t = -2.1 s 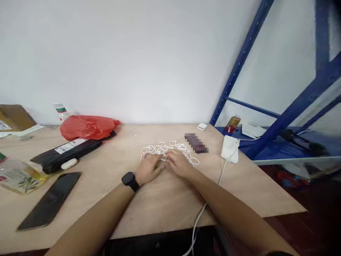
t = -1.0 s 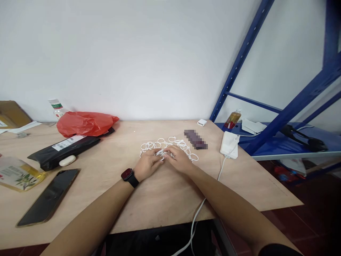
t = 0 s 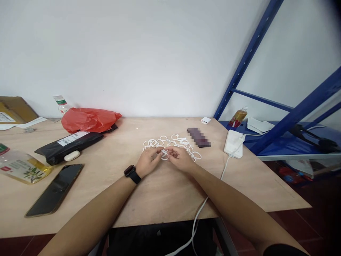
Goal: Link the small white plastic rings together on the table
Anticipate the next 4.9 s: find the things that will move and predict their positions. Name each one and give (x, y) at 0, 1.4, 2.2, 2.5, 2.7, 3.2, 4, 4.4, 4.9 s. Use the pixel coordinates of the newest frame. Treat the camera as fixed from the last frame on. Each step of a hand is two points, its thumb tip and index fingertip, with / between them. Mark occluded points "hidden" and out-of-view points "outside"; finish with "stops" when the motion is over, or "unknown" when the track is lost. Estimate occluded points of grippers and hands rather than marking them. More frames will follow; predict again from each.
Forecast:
white plastic ring: (165, 155) (165, 155) (156, 158) (157, 174) stops
left hand: (163, 153)/(165, 149) (165, 154)/(164, 152) (154, 154)/(158, 155) (157, 169)/(159, 171) (160, 162)/(160, 165) (164, 160)/(160, 158) (161, 151)/(162, 153) (162, 150)/(164, 151) (164, 157)/(164, 146)
right hand: (166, 155)/(163, 150) (167, 152)/(165, 152) (169, 154)/(164, 152) (169, 157)/(163, 152) (169, 158)/(165, 156) (167, 157)/(166, 157) (168, 152)/(165, 152) (171, 152)/(168, 151) (169, 150)/(167, 145)

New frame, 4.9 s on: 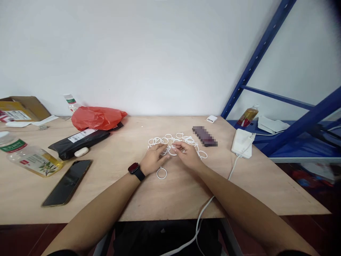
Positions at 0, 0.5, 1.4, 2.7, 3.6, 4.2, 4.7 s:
white plastic ring: (173, 151) (171, 155) (173, 162) (177, 164) stops
left hand: (169, 155)/(169, 145) (169, 153)/(169, 150) (171, 158)/(171, 157) (167, 157)/(168, 151) (170, 152)/(168, 153) (170, 153)/(170, 154) (168, 156)/(169, 157)
right hand: (174, 149)/(171, 144) (171, 152)/(169, 151) (171, 158)/(171, 157) (175, 155)/(174, 158) (171, 152)/(170, 150) (171, 153)/(171, 153) (172, 150)/(170, 147)

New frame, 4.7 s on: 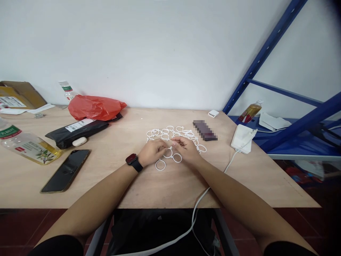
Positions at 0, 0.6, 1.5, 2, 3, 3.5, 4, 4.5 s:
white plastic ring: (168, 152) (167, 160) stops
white plastic ring: hidden (154, 143) (169, 149) (169, 149) (170, 160) (169, 166) stops
left hand: (167, 149)/(168, 150) (159, 145)/(155, 141) (170, 153)/(170, 151) (171, 154)/(170, 154) (173, 158)/(168, 159) (170, 151)/(169, 150) stops
right hand: (172, 143)/(170, 140) (169, 152)/(163, 150) (170, 144)/(170, 143) (170, 145)/(170, 145) (173, 146)/(168, 141) (172, 146)/(166, 143) (173, 149)/(168, 147) (170, 147)/(167, 146)

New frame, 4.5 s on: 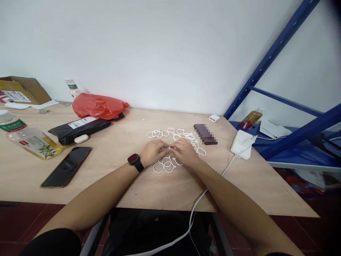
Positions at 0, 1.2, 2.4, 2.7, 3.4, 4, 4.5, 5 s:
white plastic ring: (171, 149) (170, 149) (180, 147) (175, 149) (174, 145) (172, 149) (171, 152) (172, 152)
right hand: (170, 148)/(168, 147) (175, 146)/(172, 142) (180, 141)/(174, 139) (174, 145)/(171, 144) (171, 150)/(169, 138) (171, 147)/(169, 147) (172, 148)/(170, 150) (172, 147)/(170, 150)

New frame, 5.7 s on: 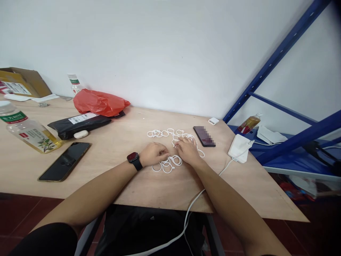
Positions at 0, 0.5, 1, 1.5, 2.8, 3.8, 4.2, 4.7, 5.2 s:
white plastic ring: (157, 167) (157, 167) (157, 167) (157, 167) (157, 167) (148, 170) stops
white plastic ring: (177, 161) (177, 161) (177, 161) (177, 161) (177, 161) (169, 164) hidden hidden hidden
white plastic ring: (167, 168) (167, 168) (167, 168) (167, 168) (167, 168) (160, 171) stops
white plastic ring: (175, 144) (171, 145) (170, 148) (168, 151) (176, 159) hidden hidden hidden hidden
white plastic ring: hidden hidden hidden hidden (186, 144) (180, 142) (175, 152) (173, 149) (170, 152)
left hand: (169, 155)/(167, 156) (169, 148)/(168, 145) (169, 148)/(169, 148) (168, 148)/(169, 149) (169, 157)/(170, 152) (171, 153)/(170, 150) (170, 154)/(175, 149) (170, 149)/(171, 148) (170, 149)/(171, 149)
right hand: (178, 147)/(175, 145) (171, 147)/(169, 147) (171, 147)/(169, 146) (171, 148)/(170, 150) (189, 144)/(184, 140) (182, 140)/(178, 141) (175, 146)/(173, 151) (170, 150)/(169, 146) (172, 149)/(170, 149)

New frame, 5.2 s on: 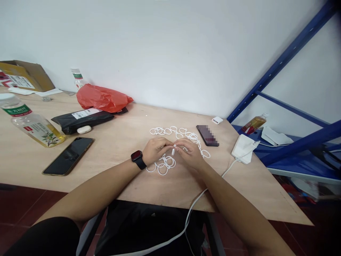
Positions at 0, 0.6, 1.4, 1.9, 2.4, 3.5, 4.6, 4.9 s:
white plastic ring: (174, 150) (173, 151) (170, 158) (170, 163) hidden hidden hidden hidden
white plastic ring: hidden hidden (187, 149) (184, 148) (176, 150) (172, 148) (173, 153) (172, 153)
left hand: (174, 147)/(174, 147) (174, 147)/(173, 148) (172, 149)/(171, 149) (173, 156)/(172, 154) (177, 157)/(178, 152) (174, 148)/(173, 147) (174, 148)/(173, 151) (173, 148)/(173, 150)
right hand: (175, 147)/(173, 147) (175, 148)/(172, 149) (190, 145)/(184, 140) (186, 144)/(181, 143) (177, 148)/(177, 146) (175, 146)/(173, 146) (175, 147)/(172, 148) (174, 148)/(171, 148)

